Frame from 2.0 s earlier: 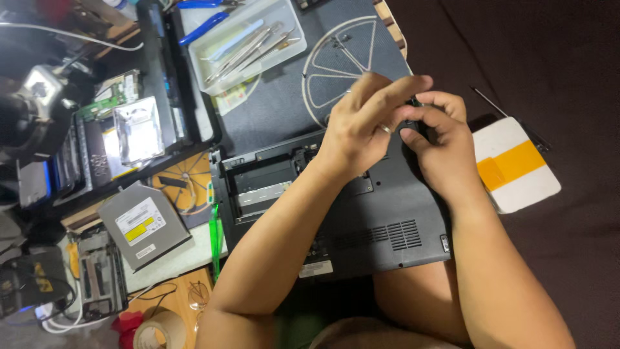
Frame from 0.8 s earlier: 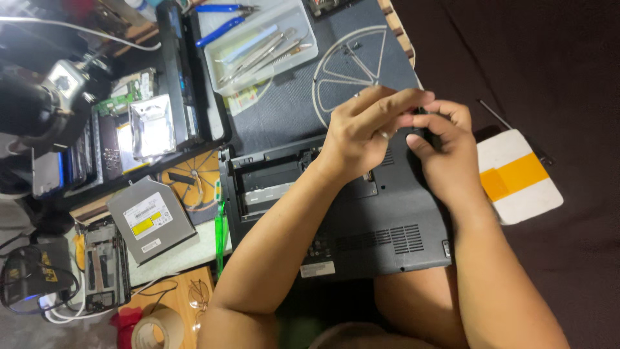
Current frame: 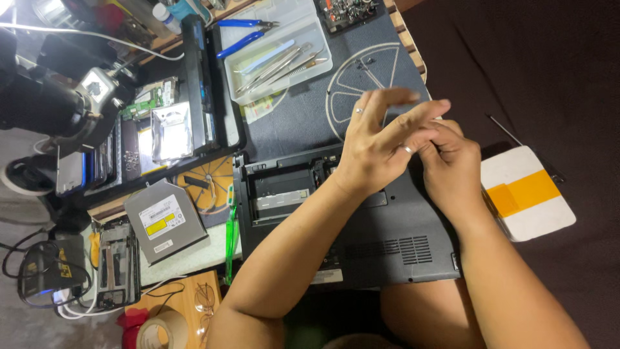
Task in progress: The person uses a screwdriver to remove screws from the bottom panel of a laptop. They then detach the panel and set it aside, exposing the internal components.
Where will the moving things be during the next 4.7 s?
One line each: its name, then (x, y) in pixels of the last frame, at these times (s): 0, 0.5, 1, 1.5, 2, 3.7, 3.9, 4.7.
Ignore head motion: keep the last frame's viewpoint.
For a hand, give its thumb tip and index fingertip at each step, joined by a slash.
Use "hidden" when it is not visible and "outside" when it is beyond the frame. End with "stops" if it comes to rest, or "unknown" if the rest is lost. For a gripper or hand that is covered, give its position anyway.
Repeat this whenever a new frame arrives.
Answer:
red-capped metal precision screwdriver: hidden hidden hidden (405, 108) (370, 90) (341, 80) (307, 75) (277, 75)
left hand: (425, 127)/(433, 101) (428, 120)/(445, 104) (421, 118)/(432, 92) (413, 116)/(401, 72) (368, 92)/(354, 84) (338, 78)/(319, 66) (311, 73)/(286, 63) (261, 70)/(238, 66)
right hand: (411, 136)/(408, 137) (410, 134)/(413, 129) (405, 131)/(406, 125) (433, 105)/(432, 81) outside outside unknown

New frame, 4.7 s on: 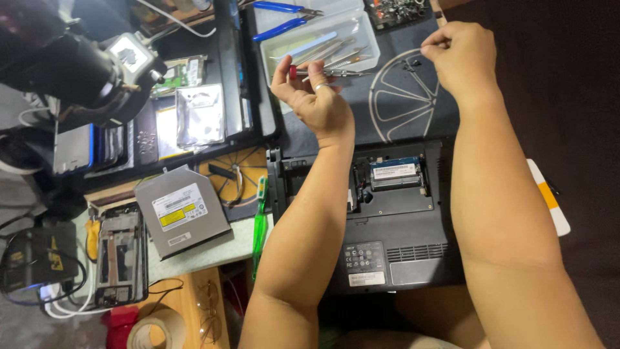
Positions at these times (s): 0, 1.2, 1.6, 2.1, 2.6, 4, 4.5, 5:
red-capped metal precision screwdriver: (327, 73) (344, 62) (350, 64) (354, 63) (353, 64) (351, 63) (349, 64) (355, 64)
tiny screw: hidden (398, 62) (396, 60) (396, 59) (393, 62) (383, 71) stops
left hand: (313, 66)/(287, 58) (331, 65)/(306, 57) (343, 66)/(317, 56) (346, 64)/(320, 55) (345, 64)/(318, 55) (365, 63)/(323, 46) (365, 66)/(318, 42) (368, 66)/(327, 38)
right hand: (421, 51)/(424, 46) (404, 53)/(402, 44) (406, 48)/(406, 49) (404, 50)/(403, 53) (402, 57)/(399, 55) (386, 77)/(387, 72) (383, 78)/(384, 74) (388, 84)/(386, 75)

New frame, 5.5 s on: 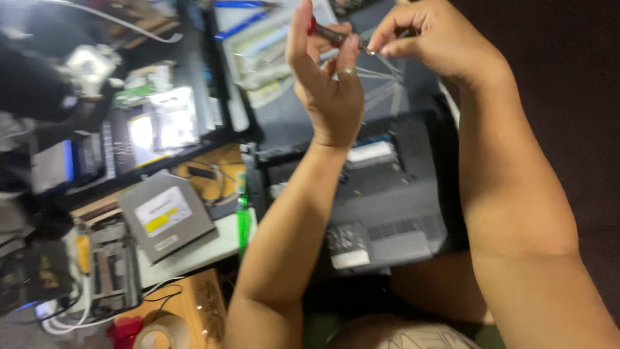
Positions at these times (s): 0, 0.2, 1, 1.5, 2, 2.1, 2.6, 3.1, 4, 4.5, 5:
red-capped metal precision screwdriver: (337, 37) (409, 62) (482, 61) (479, 66) (483, 79) (484, 79) (490, 79) (495, 79) (500, 75) (495, 80) (491, 74)
tiny screw: (372, 53) (422, 85) hidden hidden hidden hidden hidden hidden hidden hidden hidden
left hand: (357, 43)/(308, 18) (420, 64)/(395, 25) (486, 80)/(518, 26) (478, 81)/(516, 31) (482, 88)/(528, 39) (487, 88)/(525, 39) (494, 94)/(530, 50) (490, 85)/(535, 49) (491, 90)/(533, 51) (502, 77)/(533, 44) (494, 80)/(524, 44)
right hand: (387, 56)/(378, 49) (441, 94)/(428, 82) (479, 118)/(475, 103) (472, 116)/(468, 102) (468, 113)/(467, 101) (465, 112)/(466, 101) (467, 108)/(468, 103) (469, 109)/(469, 99) (479, 105)/(481, 90) (472, 96)/(476, 87) (463, 102)/(495, 55)

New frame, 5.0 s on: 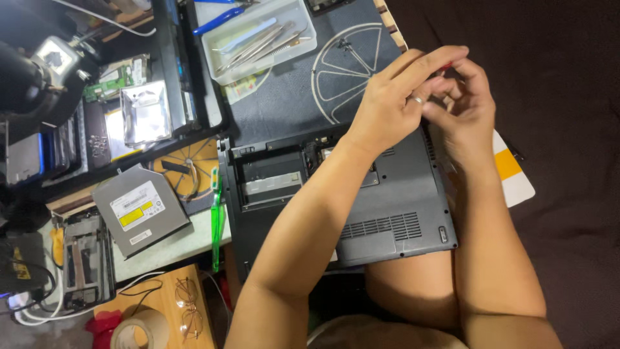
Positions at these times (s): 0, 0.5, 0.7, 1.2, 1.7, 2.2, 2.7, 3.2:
red-capped metal precision screwdriver: (441, 75) (420, 67) (412, 64) (390, 56) (333, 88) (316, 68) (326, 76) (330, 78)
left hand: (441, 81)/(463, 45) (451, 86)/(478, 54) (451, 90)/(479, 57) (391, 51)/(387, 21) (323, 72)/(309, 43) (309, 52)/(291, 28) (318, 55)/(302, 30) (325, 58)/(312, 32)
right hand: (419, 101)/(449, 54) (432, 95)/(483, 58) (441, 98)/(490, 66) (420, 94)/(457, 50) outside outside outside outside

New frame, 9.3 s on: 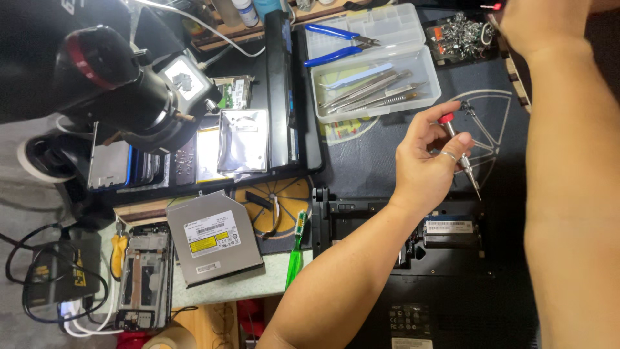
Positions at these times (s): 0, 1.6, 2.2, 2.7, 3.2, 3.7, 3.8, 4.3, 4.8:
red-capped metal precision screwdriver: (463, 157) hidden (409, 126) (410, 126) (400, 113) (433, 130) (434, 130) (436, 130) (431, 126)
left hand: (469, 136)/(457, 105) (454, 133)/(442, 105) (407, 112)/(384, 87) (406, 113)/(383, 89) (396, 112)/(362, 89) (429, 124)/(402, 102) (431, 126)/(404, 101) (434, 125)/(405, 102) (452, 129)/(401, 98)

